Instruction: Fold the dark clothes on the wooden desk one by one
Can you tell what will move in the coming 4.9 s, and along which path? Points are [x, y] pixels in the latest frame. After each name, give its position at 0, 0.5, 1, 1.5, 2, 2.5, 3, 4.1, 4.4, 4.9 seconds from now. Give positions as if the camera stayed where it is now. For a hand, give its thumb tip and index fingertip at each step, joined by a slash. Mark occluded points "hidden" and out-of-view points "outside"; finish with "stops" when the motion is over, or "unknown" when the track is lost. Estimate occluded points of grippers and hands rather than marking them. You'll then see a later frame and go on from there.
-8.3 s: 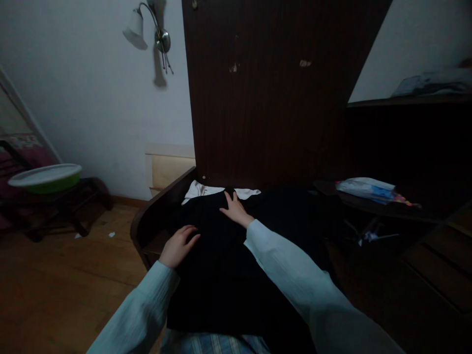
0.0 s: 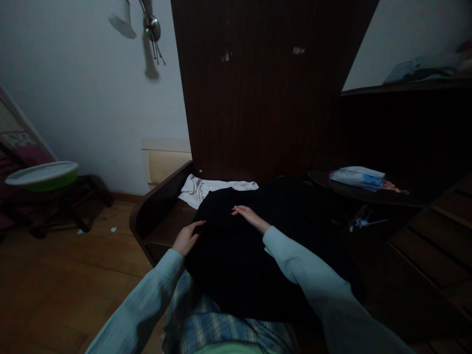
left hand: [195, 233]/[202, 226] [196, 221]/[202, 214] [192, 214]/[184, 205] [189, 215]/[188, 210] [189, 215]/[187, 210] [195, 219]/[200, 211] [209, 198]/[210, 193] [237, 218]/[232, 208] [228, 217]/[227, 209] [206, 219]/[206, 211]
right hand: [234, 205]/[232, 214] [232, 224]/[229, 217] [308, 197]/[311, 192] [306, 204]/[311, 208] [321, 199]/[324, 202] [253, 213]/[251, 205] [289, 186]/[286, 182] [240, 216]/[237, 208] [235, 220]/[235, 211] [235, 220]/[235, 212]

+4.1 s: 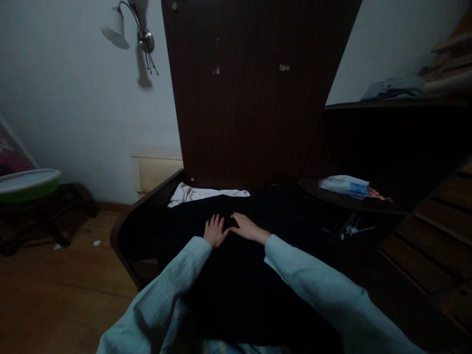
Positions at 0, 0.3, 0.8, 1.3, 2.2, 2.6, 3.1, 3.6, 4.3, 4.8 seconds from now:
black shirt: [247, 267] [243, 267] [246, 267] [249, 268] [251, 267] [248, 268] [247, 269] [249, 268] [249, 270] [235, 271]
left hand: [229, 229]/[225, 218] [220, 228]/[219, 219] [197, 230]/[197, 222] [151, 231]/[159, 224] [190, 226]/[191, 220] [172, 254]/[173, 245] [169, 258]/[167, 255] [166, 259]/[168, 253] [167, 259]/[167, 254] [166, 263]/[170, 256]
right hand: [232, 227]/[230, 218] [227, 231]/[227, 222] [227, 231]/[227, 222] [227, 231]/[227, 222] [227, 231]/[227, 222] [224, 225]/[224, 222] [220, 220]/[219, 221] [227, 233]/[227, 229] [224, 228]/[223, 224] [202, 212]/[200, 213]

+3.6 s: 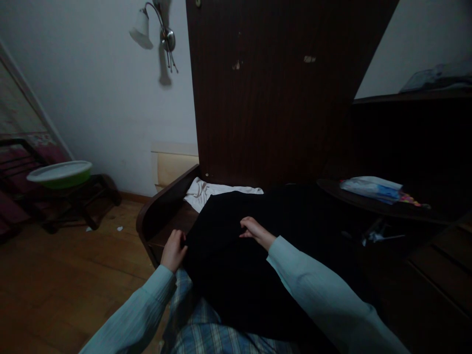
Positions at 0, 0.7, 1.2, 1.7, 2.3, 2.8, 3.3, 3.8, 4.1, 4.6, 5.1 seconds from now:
black shirt: [261, 264] [261, 265] [247, 265] [250, 265] [262, 262] [262, 260] [251, 262] [250, 264] [252, 264] [258, 263] [263, 264]
left hand: [183, 247]/[184, 241] [183, 247]/[183, 242] [183, 250]/[186, 245] [186, 249]/[196, 239] [187, 251]/[197, 237] [196, 259]/[211, 243] [184, 250]/[186, 240] [184, 250]/[189, 248] [184, 250]/[190, 245] [206, 210]/[212, 204] [209, 205]/[206, 204]
right hand: [240, 228]/[240, 224] [237, 223]/[236, 219] [216, 206]/[214, 207] [219, 212]/[223, 212] [240, 235]/[245, 231] [233, 220]/[237, 220] [220, 208]/[219, 209] [214, 203]/[214, 205] [212, 209]/[212, 202] [232, 221]/[233, 219] [239, 226]/[245, 224]

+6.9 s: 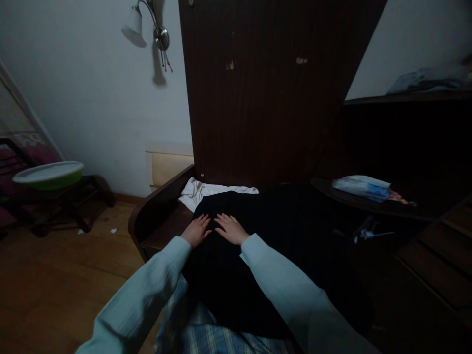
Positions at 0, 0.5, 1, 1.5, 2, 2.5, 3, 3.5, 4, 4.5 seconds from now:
black shirt: [251, 275] [249, 276] [250, 270] [250, 273] [250, 273] [250, 274] [249, 271] [249, 273] [256, 264] [259, 264]
left hand: [210, 232]/[211, 221] [201, 254]/[205, 241] [182, 262]/[179, 267] [171, 265]/[167, 265] [181, 250]/[180, 244] [177, 251]/[180, 250] [181, 246]/[181, 246] [212, 213]/[211, 205] [211, 208]/[207, 201] [211, 209]/[207, 201]

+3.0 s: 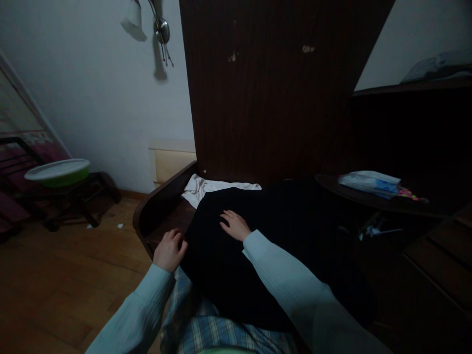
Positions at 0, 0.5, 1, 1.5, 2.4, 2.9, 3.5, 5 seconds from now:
black shirt: [252, 267] [252, 269] [259, 261] [262, 261] stops
left hand: [184, 242]/[185, 242] [215, 210]/[214, 202] [214, 206]/[210, 198] [214, 206]/[210, 199] [213, 206]/[211, 199] [233, 202]/[231, 194] [270, 203]/[269, 207] [260, 211]/[262, 209]
right hand: [221, 225]/[220, 217] [221, 225]/[219, 217] [245, 214]/[241, 209] [354, 219]/[360, 223] [332, 201]/[326, 195] [308, 234]/[295, 227] [319, 236]/[312, 232] [320, 198]/[317, 198]

